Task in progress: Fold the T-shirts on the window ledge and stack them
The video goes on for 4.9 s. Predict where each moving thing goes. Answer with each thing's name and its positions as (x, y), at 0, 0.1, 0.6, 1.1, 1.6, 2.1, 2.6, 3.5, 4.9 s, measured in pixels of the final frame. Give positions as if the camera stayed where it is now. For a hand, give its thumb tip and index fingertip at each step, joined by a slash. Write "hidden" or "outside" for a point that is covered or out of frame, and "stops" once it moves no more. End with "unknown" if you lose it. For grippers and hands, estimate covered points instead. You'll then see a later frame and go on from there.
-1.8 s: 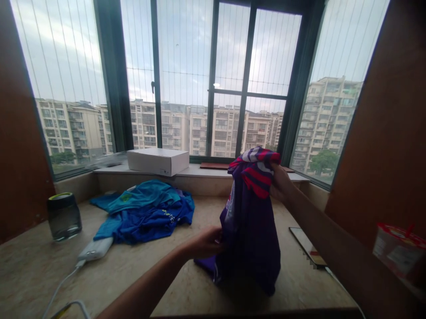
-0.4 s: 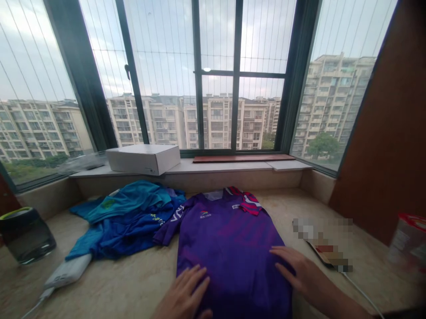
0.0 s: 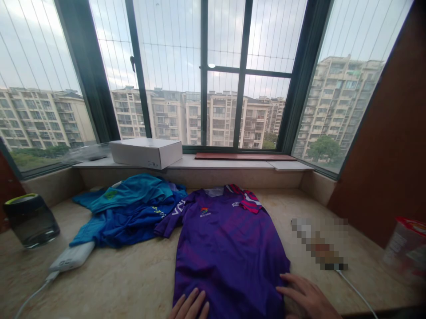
purple T-shirt with pink striped sleeve: (228, 248) (227, 248) (224, 250) (222, 239) (224, 240) (227, 262) (236, 277) (240, 271) (231, 271)

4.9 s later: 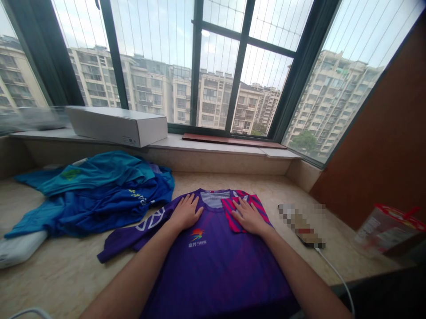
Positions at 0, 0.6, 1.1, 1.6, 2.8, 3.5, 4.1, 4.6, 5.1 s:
purple T-shirt with pink striped sleeve: (216, 257) (217, 263) (217, 260) (217, 264) (218, 257) (219, 243) (218, 235) (219, 236) (218, 242)
left hand: (203, 208)/(198, 197) (171, 224)/(172, 217) unknown

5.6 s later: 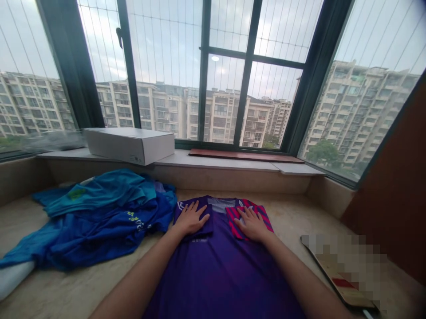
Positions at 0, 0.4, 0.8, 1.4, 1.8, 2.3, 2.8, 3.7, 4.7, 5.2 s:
purple T-shirt with pink striped sleeve: (221, 261) (219, 254) (219, 258) outside (218, 315) (211, 282) outside outside (219, 307) outside
left hand: (209, 214)/(206, 205) (191, 203)/(193, 195) (188, 191)/(192, 178) (175, 273)/(188, 251) (169, 248)/(181, 237) (171, 196)/(175, 194) outside/(131, 318) (141, 300)/(151, 268) outside unknown
right hand: (234, 219)/(238, 208) (248, 201)/(248, 203) (252, 196)/(252, 198) (287, 267)/(290, 271) (273, 247)/(263, 236) (278, 203)/(275, 202) outside (269, 252)/(270, 238) outside outside

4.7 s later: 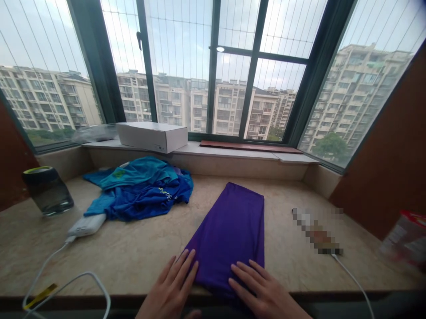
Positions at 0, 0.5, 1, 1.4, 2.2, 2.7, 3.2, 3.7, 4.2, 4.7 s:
purple T-shirt with pink striped sleeve: (230, 237) (225, 251) (217, 256) (221, 232) (218, 217) (229, 204) (226, 202) (224, 196) (226, 213) (228, 223)
right hand: (241, 306)/(225, 284) (254, 309)/(236, 300) (269, 272)/(259, 269) (230, 211)/(228, 204) (242, 224)/(234, 221) (244, 217)/(240, 212) (241, 229)/(235, 221) (242, 207)/(237, 205) (248, 200)/(244, 201) (243, 214)/(240, 207)

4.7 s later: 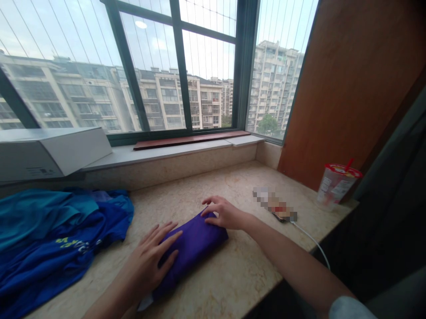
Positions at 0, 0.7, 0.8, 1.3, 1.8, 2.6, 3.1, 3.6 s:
purple T-shirt with pink striped sleeve: (188, 248) (186, 220) (185, 221) (181, 221) (196, 233) (173, 228) (161, 232) (209, 207)
left hand: (175, 250)/(182, 234) (165, 246)/(173, 246) (165, 246)/(168, 249) (173, 238)/(164, 220) (175, 261)/(182, 244) (173, 236)/(176, 226) (153, 226)/(157, 224) (163, 231)/(158, 220)
right hand: (206, 225)/(200, 218) (213, 228)/(204, 216) (212, 230)/(203, 217) (202, 217)/(202, 220) (207, 197)/(208, 195) (182, 236)/(177, 211) (176, 254)/(166, 240) (213, 201)/(212, 186)

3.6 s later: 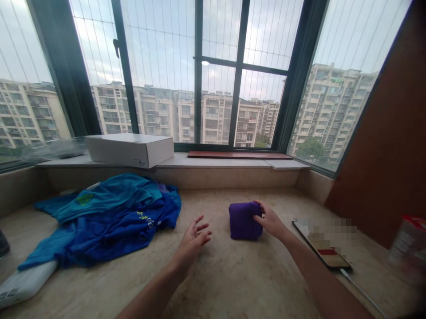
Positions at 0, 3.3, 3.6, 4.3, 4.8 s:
purple T-shirt with pink striped sleeve: (245, 221) hidden (275, 193) stops
turquoise T-shirt with green logo: (100, 197) (228, 245) (227, 265) (230, 267) (232, 241)
left hand: (211, 227)/(204, 217) (168, 173)/(161, 153) (176, 207)/(170, 202) unknown
right hand: (251, 215)/(251, 201) (302, 121)/(287, 139) (245, 178)/(247, 183) outside (269, 232)/(264, 230)

